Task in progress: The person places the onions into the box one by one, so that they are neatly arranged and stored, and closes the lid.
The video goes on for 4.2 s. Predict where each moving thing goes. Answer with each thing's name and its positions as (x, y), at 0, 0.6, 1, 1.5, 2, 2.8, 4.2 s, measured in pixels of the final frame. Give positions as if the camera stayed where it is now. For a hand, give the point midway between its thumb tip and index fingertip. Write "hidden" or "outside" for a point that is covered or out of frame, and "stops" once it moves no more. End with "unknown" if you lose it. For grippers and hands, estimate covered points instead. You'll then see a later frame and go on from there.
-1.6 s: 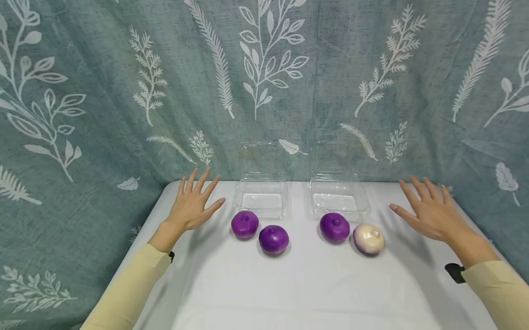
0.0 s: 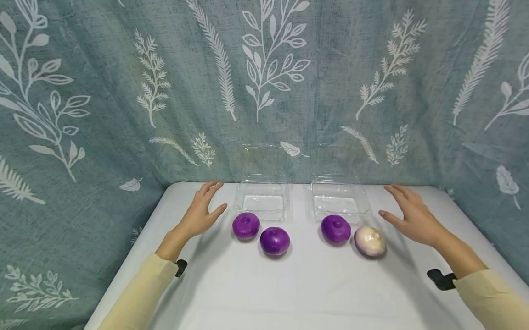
left hand: (232, 193) (235, 192) (236, 191) (236, 192) (237, 194) (239, 196) (243, 197)
right hand: (384, 198) (372, 200) (362, 204) (350, 208) (332, 213) (305, 223) (281, 230)

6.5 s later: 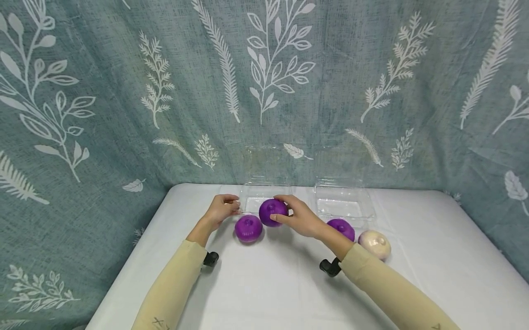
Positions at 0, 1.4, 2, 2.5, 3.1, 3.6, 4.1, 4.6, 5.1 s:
dark purple onion: (274, 213) (261, 200) stops
right hand: (279, 205) (266, 193) (264, 194) (263, 194) (262, 194) (264, 194) (263, 193) (264, 197) (269, 192)

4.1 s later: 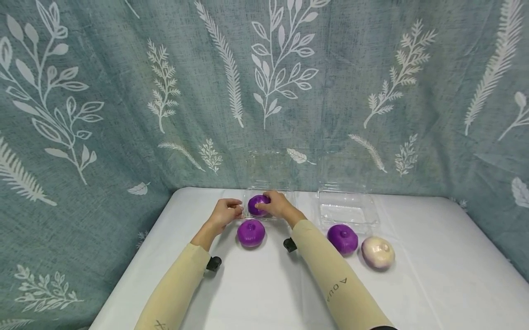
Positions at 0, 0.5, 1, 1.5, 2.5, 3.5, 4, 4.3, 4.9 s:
right hand: (266, 198) (266, 201) (272, 197) (279, 198) (283, 207) (278, 225) (270, 229) (267, 230) (260, 231)

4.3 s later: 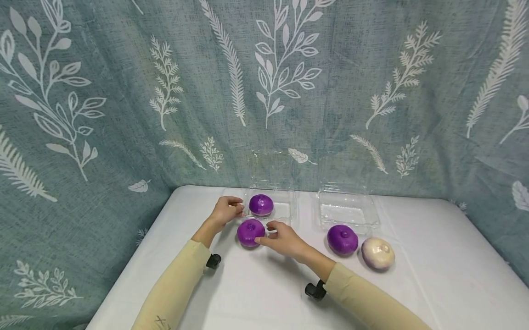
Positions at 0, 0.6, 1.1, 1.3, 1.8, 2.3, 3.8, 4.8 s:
purple onion: (251, 233) (251, 233) (250, 233) (250, 233) (249, 234) (249, 237) (269, 222) (275, 212)
right hand: (267, 229) (260, 230) (257, 229) (257, 230) (257, 232) (259, 233) (276, 217) (283, 208)

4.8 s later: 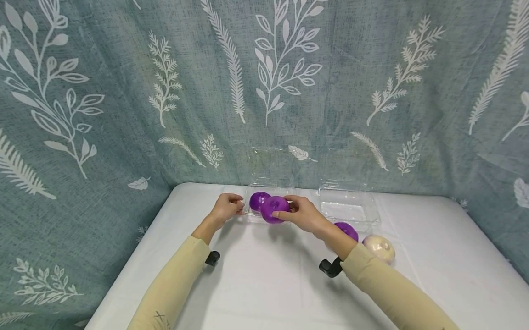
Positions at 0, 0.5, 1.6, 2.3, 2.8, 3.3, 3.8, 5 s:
purple onion: (275, 210) (280, 203) (283, 200) (281, 204) stops
right hand: (283, 205) (286, 199) (288, 198) (287, 204) (288, 200) (293, 201) (300, 192) (300, 166)

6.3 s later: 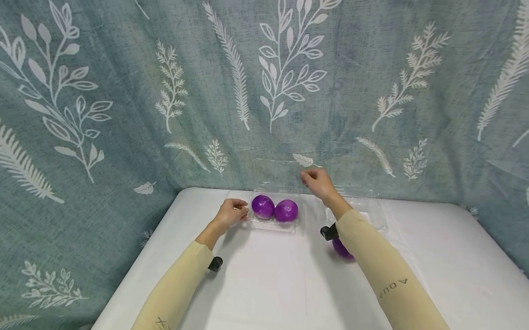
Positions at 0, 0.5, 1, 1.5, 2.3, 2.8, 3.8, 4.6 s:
right hand: (306, 174) (307, 176) (307, 178) (307, 182) (305, 196) (305, 203) (304, 206) (304, 213)

